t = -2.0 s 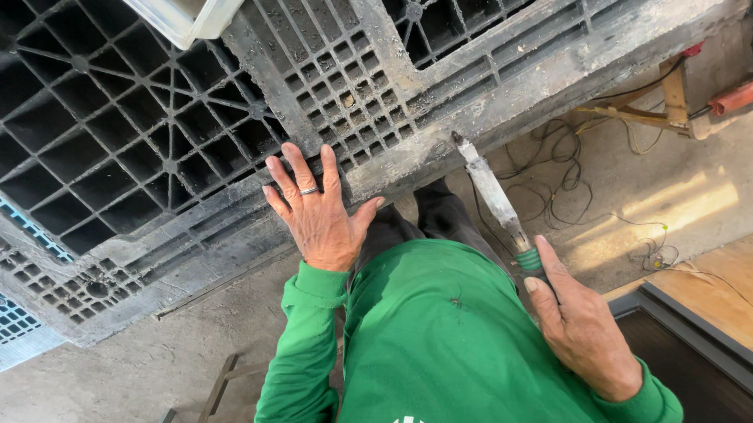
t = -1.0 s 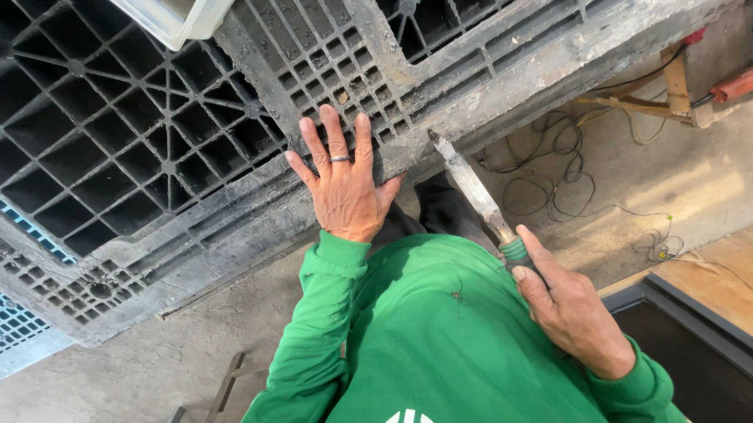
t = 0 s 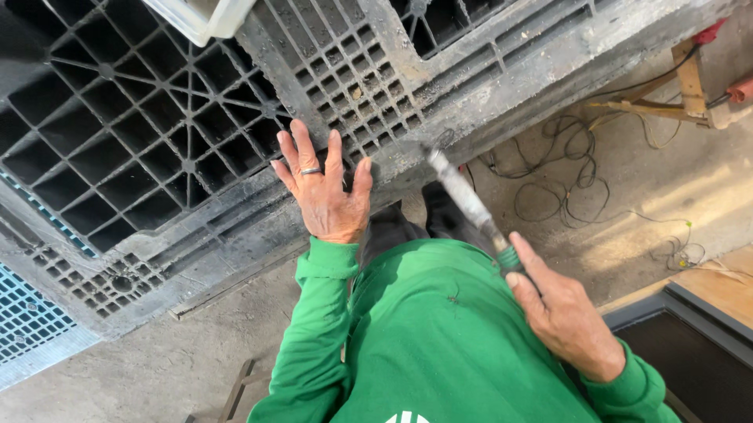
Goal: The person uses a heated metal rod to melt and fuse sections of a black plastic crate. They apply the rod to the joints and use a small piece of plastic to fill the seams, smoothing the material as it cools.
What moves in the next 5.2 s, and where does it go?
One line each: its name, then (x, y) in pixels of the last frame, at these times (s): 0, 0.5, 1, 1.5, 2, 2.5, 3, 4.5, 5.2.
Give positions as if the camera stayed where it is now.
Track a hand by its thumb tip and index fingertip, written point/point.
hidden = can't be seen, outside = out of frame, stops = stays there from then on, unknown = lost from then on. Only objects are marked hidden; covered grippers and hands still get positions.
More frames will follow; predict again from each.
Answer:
green-handled soldering iron: (489, 229) (489, 221) (451, 253) (428, 257) (419, 257) (421, 252) (423, 256) (417, 258) (459, 242)
left hand: (367, 163)/(336, 134) (351, 160)/(331, 129) (337, 212)/(287, 179) (345, 217)/(286, 174) (344, 220)/(287, 173) (343, 218)/(286, 173) (345, 217)/(288, 171) (332, 220)/(280, 178) (332, 221)/(274, 184)
right hand: (514, 275)/(518, 230) (499, 275)/(505, 233) (477, 307)/(479, 261) (453, 308)/(453, 259) (443, 311)/(445, 261) (446, 305)/(446, 256) (447, 308)/(448, 259) (447, 302)/(440, 255) (482, 286)/(478, 242)

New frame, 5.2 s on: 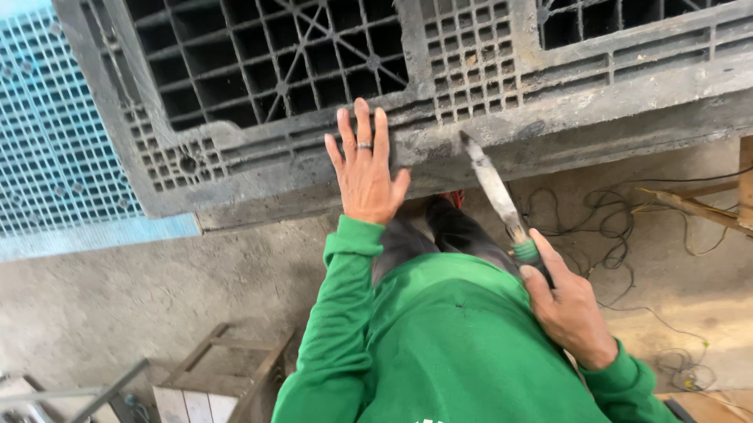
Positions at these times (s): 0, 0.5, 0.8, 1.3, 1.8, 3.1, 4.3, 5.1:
green-handled soldering iron: (515, 226) (502, 228) (499, 224) (550, 221) (587, 215) (531, 221) (553, 210) (484, 201)
left hand: (404, 172)/(376, 112) (432, 144)/(408, 102) (425, 109)/(391, 55) (504, 169)/(488, 106) (560, 110)/(537, 43) (500, 159)/(539, 90) (499, 153)/(529, 87) (512, 142)/(549, 93)
right hand: (525, 272)/(533, 231) (491, 273)/(507, 243) (486, 267)/(504, 239) (537, 266)/(544, 238) (570, 261)/(581, 232) (524, 260)/(547, 231) (549, 256)/(573, 222) (466, 238)/(483, 222)

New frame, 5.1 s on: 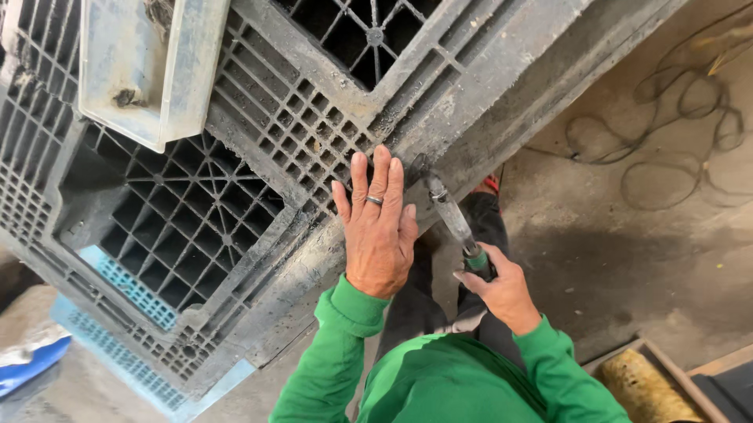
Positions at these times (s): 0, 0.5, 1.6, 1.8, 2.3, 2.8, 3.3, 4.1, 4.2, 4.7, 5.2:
green-handled soldering iron: (459, 228) (511, 253) (358, 345) (341, 360) (346, 338) (355, 329) (324, 348) (319, 363) (319, 363) (309, 366) (312, 363)
small black plastic piece: hidden hidden hidden (241, 358) (228, 339) (216, 323) stops
left hand: (407, 209)/(397, 159) (425, 188)/(388, 140) (286, 342)/(298, 343) (242, 351)/(236, 351) (256, 352)/(252, 354) (222, 319)/(212, 315) stops
right hand: (461, 277)/(471, 249) (494, 297)/(500, 274) (382, 393)/(370, 350) (365, 408)/(349, 363) (371, 382)/(350, 338) (377, 373)/(365, 325) (344, 397)/(328, 350) (331, 408)/(327, 356) (331, 408)/(326, 356) (329, 417)/(311, 368) (329, 411)/(317, 360)

